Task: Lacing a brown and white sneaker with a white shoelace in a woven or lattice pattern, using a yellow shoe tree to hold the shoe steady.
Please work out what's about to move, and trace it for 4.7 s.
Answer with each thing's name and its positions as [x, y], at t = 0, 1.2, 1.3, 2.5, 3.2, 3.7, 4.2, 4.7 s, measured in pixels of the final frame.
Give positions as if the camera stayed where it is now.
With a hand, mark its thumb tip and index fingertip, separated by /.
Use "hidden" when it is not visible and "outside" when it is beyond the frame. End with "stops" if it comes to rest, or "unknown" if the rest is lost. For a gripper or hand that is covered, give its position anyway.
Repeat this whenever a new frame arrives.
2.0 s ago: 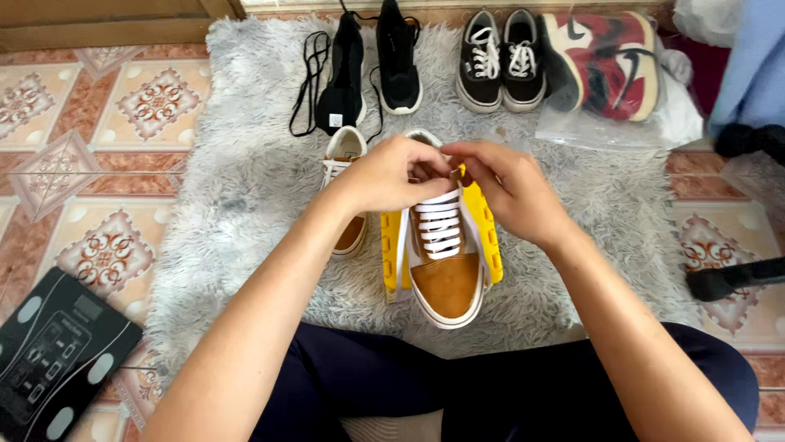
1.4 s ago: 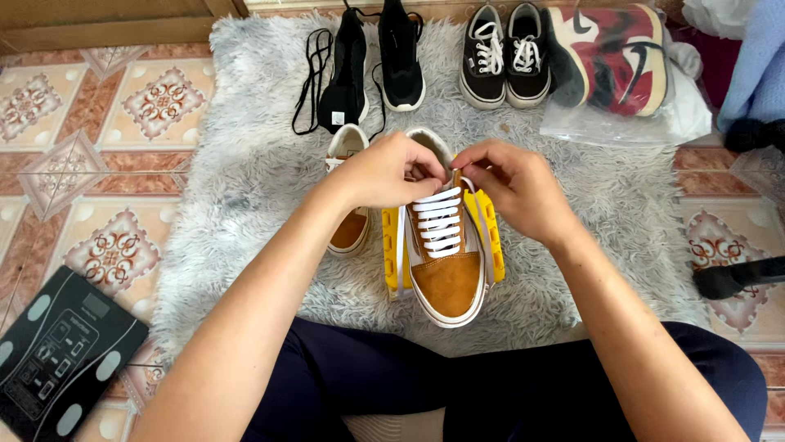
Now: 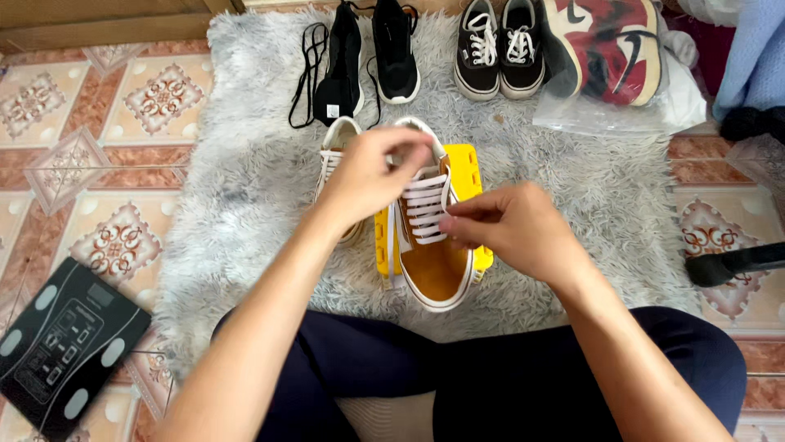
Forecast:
left hand: [425, 149]/[437, 139] [419, 307]/[419, 299] [419, 308]/[421, 302] [431, 308]/[431, 304] [440, 319]/[436, 315] [435, 160]/[442, 153] [434, 165]/[415, 187] [436, 167]/[429, 189]
right hand: [446, 230]/[445, 220] [467, 296]/[473, 303] [468, 304]/[467, 321] [464, 317]/[462, 327] [468, 306]/[469, 312] [457, 148]/[430, 127] [450, 160]/[440, 159] [451, 155]/[442, 156]

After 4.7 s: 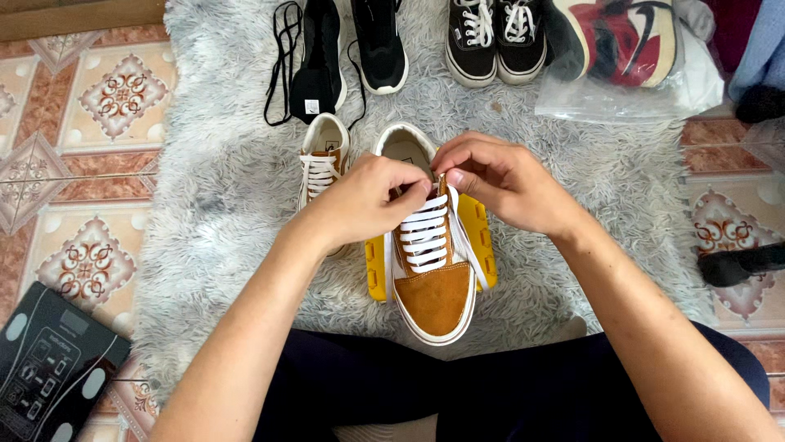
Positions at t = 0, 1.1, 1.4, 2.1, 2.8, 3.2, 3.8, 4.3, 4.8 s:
white shoelace: [426, 227] [428, 231] [417, 248] [445, 236] [433, 221] [437, 227] [445, 248] [435, 249] [427, 240]
brown and white sneaker: [426, 237] [421, 248] [421, 248] [421, 248] [424, 250] [428, 251] [434, 264] [434, 264] [426, 252]
left hand: [428, 186]/[420, 212] [362, 211]/[376, 202] [390, 274]/[399, 266] [414, 235]/[424, 215] [444, 227]/[452, 190] [455, 232]/[449, 197] [488, 227]/[488, 224] [459, 191]/[454, 212] [434, 202]/[442, 195]
right hand: [444, 174]/[434, 175] [552, 354]/[544, 356] [479, 333]/[474, 305] [560, 293]/[543, 294] [584, 158]/[615, 183] [532, 243]/[513, 213] [505, 220]/[505, 205] [478, 191]/[475, 180] [471, 191]/[467, 190]

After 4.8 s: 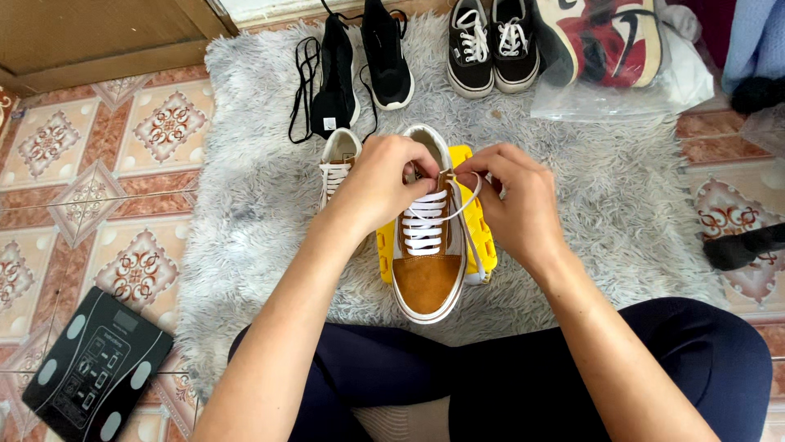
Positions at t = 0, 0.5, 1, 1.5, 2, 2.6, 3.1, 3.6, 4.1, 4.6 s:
left hand: [431, 185]/[437, 178] [442, 183]/[450, 177] [443, 188]/[450, 180] [445, 186]/[453, 177] [435, 180]/[445, 176] [433, 180]/[444, 170] [434, 175]/[431, 174] [431, 162]/[439, 164] [433, 177]/[437, 179] [400, 147]/[399, 149]
right hand: [462, 172]/[458, 172] [461, 177]/[461, 182] [460, 178]/[456, 182] [455, 180]/[453, 180] [460, 182]/[450, 164] [471, 165]/[445, 170] [470, 169]/[453, 172] [476, 169]/[454, 168] [473, 175]/[447, 170] [477, 177]/[452, 170]

